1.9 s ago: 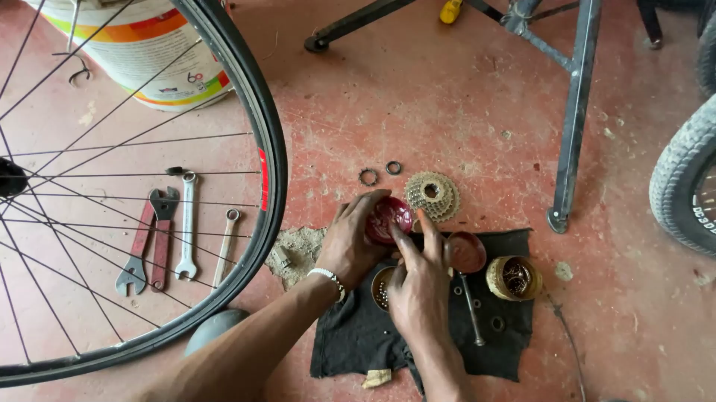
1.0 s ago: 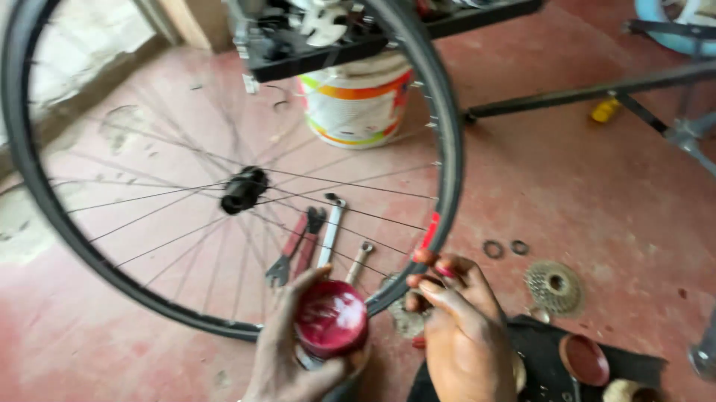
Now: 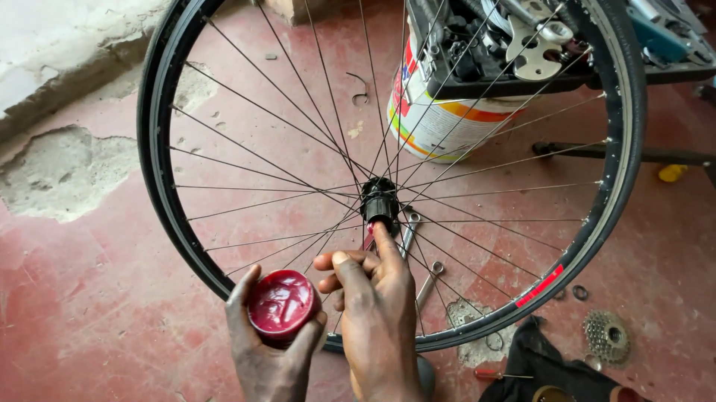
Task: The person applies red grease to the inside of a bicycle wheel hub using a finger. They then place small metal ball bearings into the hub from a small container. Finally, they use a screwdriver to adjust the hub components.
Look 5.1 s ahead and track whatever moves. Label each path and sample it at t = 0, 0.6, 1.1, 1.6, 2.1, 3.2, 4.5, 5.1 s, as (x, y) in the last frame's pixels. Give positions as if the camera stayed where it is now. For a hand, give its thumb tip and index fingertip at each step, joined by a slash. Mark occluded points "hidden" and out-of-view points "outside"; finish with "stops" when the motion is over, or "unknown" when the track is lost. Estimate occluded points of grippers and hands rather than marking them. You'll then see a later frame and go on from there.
red grease jar: (282, 305) (304, 307) (313, 308) (325, 311) (328, 308) (320, 300) stops
left hand: (322, 316)/(255, 269) (340, 322)/(280, 273) (347, 322)/(288, 271) (357, 330)/(301, 273) (363, 323)/(302, 271) (360, 316)/(280, 256) (353, 314)/(280, 260) (361, 320)/(285, 256)
right hand: (343, 255)/(379, 224) (393, 281)/(387, 257) (393, 262)/(380, 228) (391, 277)/(377, 224) (364, 314)/(364, 287) (404, 288)/(384, 221) (393, 268)/(381, 233) (424, 260)/(385, 222)

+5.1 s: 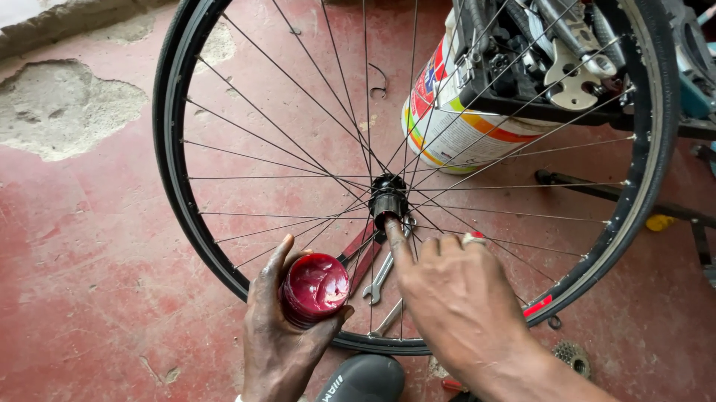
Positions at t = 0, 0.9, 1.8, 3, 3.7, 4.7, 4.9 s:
red grease jar: (315, 287) (327, 285) (312, 283) (312, 284) (298, 286) (321, 288) (351, 299)
left hand: (354, 313)/(288, 235) (355, 303)/(302, 233) (346, 300)/(284, 236) (348, 305)/(293, 242) (330, 300)/(293, 246) (353, 309)/(306, 246) (384, 326)/(331, 256)
right hand: (427, 264)/(394, 219) (371, 311)/(345, 299) (396, 256)/(411, 247) (375, 259)/(385, 214) (380, 239)/(391, 219) (358, 262)/(383, 216) (427, 305)/(425, 283)

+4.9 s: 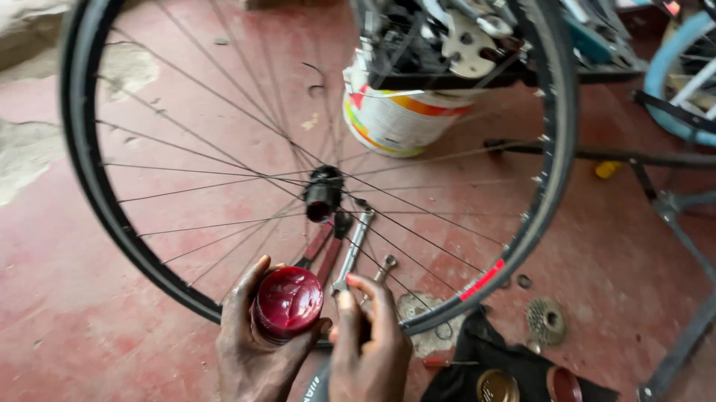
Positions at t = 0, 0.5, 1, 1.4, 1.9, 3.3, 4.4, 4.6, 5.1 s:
red grease jar: (289, 301) (434, 356) (471, 380) (462, 381) (489, 400) outside hidden hidden hidden
shallow gold lid with ball bearings: (498, 387) (498, 387) (498, 387) (498, 387) (498, 387) (472, 360) (281, 305) (282, 308) (292, 312)
left hand: (327, 321)/(263, 262) (441, 381)/(425, 302) outside/(469, 325) outside/(457, 331) outside/(497, 358) (482, 326)/(508, 356) (225, 271)/(278, 262) (226, 276)/(277, 266) (243, 279)/(290, 270)
right hand: (357, 293)/(355, 271) outside/(438, 362) outside outside/(508, 401) outside (489, 387)/(538, 368) (332, 242)/(315, 208) (345, 258)/(323, 208) (332, 261)/(317, 210)

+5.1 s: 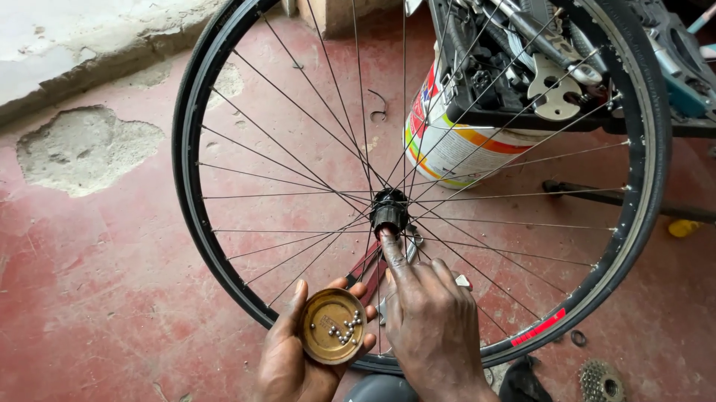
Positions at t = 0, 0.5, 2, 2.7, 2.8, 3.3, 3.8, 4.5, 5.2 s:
shallow gold lid with ball bearings: (332, 326) (333, 313) (330, 315) (331, 318) (329, 318) (319, 318) (319, 321) (302, 319) (413, 329)
left hand: (301, 284)/(345, 282) (300, 271)/(341, 270) (299, 276)/(339, 274) (299, 276)/(338, 276) (297, 276)/(336, 276) (291, 279)/(323, 279) (292, 283)/(325, 282) (275, 284)/(305, 282) (402, 288)/(439, 297)
right hand: (391, 279)/(385, 228) (376, 281)/(383, 233) (388, 278)/(401, 261) (406, 293)/(384, 229) (373, 287)/(381, 226) (352, 283)/(374, 228) (354, 290)/(393, 226) (343, 295)/(369, 232) (476, 384)/(459, 339)

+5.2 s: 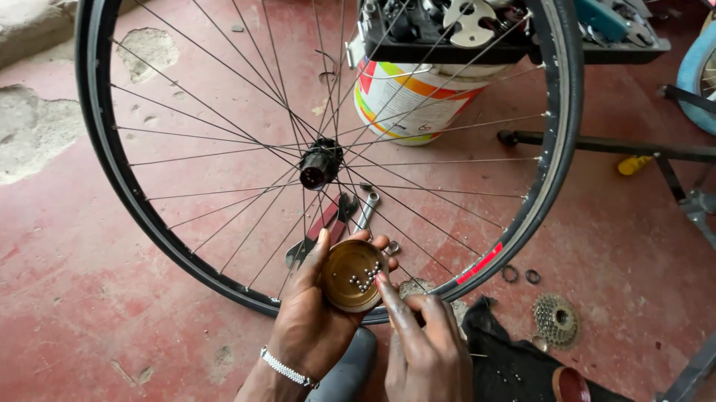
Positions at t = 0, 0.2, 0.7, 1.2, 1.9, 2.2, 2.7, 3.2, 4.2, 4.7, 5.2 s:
shallow gold lid with ball bearings: (355, 276) (367, 276) (322, 265) (296, 259) (273, 258) (268, 258) (266, 252) (272, 254) (249, 254) (235, 257) (235, 266)
left hand: (326, 232)/(365, 237) (338, 232)/(376, 240) (290, 227)/(329, 224) (260, 225)/(305, 216) (237, 222)/(276, 220) (238, 224)/(272, 220) (222, 219)/(266, 213) (233, 221)/(274, 216) (212, 221)/(248, 216) (207, 221)/(240, 220) (217, 222)/(224, 253)
right hand: (399, 312)/(381, 272) (398, 315)/(387, 267) (349, 281)/(351, 265) (305, 258)/(317, 257) (332, 222)/(311, 173) (309, 219)/(313, 176) (290, 234)/(280, 208) (300, 268)/(284, 249) (287, 224)/(305, 183) (241, 206)/(298, 175) (243, 201)/(304, 178)

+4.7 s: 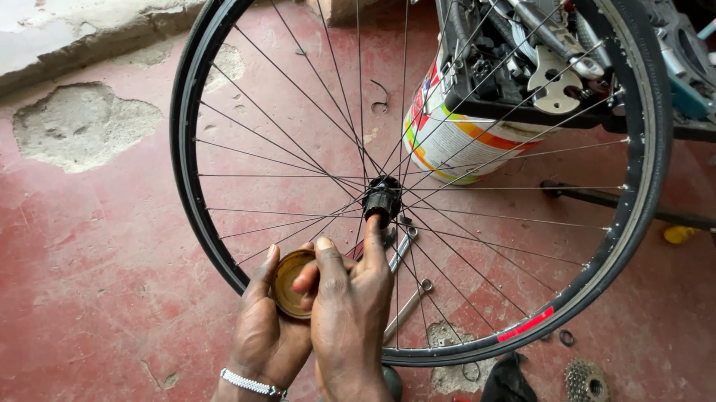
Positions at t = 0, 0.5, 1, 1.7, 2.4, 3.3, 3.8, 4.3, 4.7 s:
left hand: (276, 244)/(307, 248) (283, 245)/(288, 279) (279, 247)/(311, 249) (284, 247)/(315, 249) (282, 251)/(315, 252) stops
right hand: (323, 241)/(371, 212) (326, 236)/(376, 216) (335, 264)/(380, 211) (341, 267)/(373, 208) (358, 245)/(371, 209) (372, 242)/(370, 218) (368, 258)/(371, 221) (364, 259)/(372, 217) (358, 258)/(375, 212)

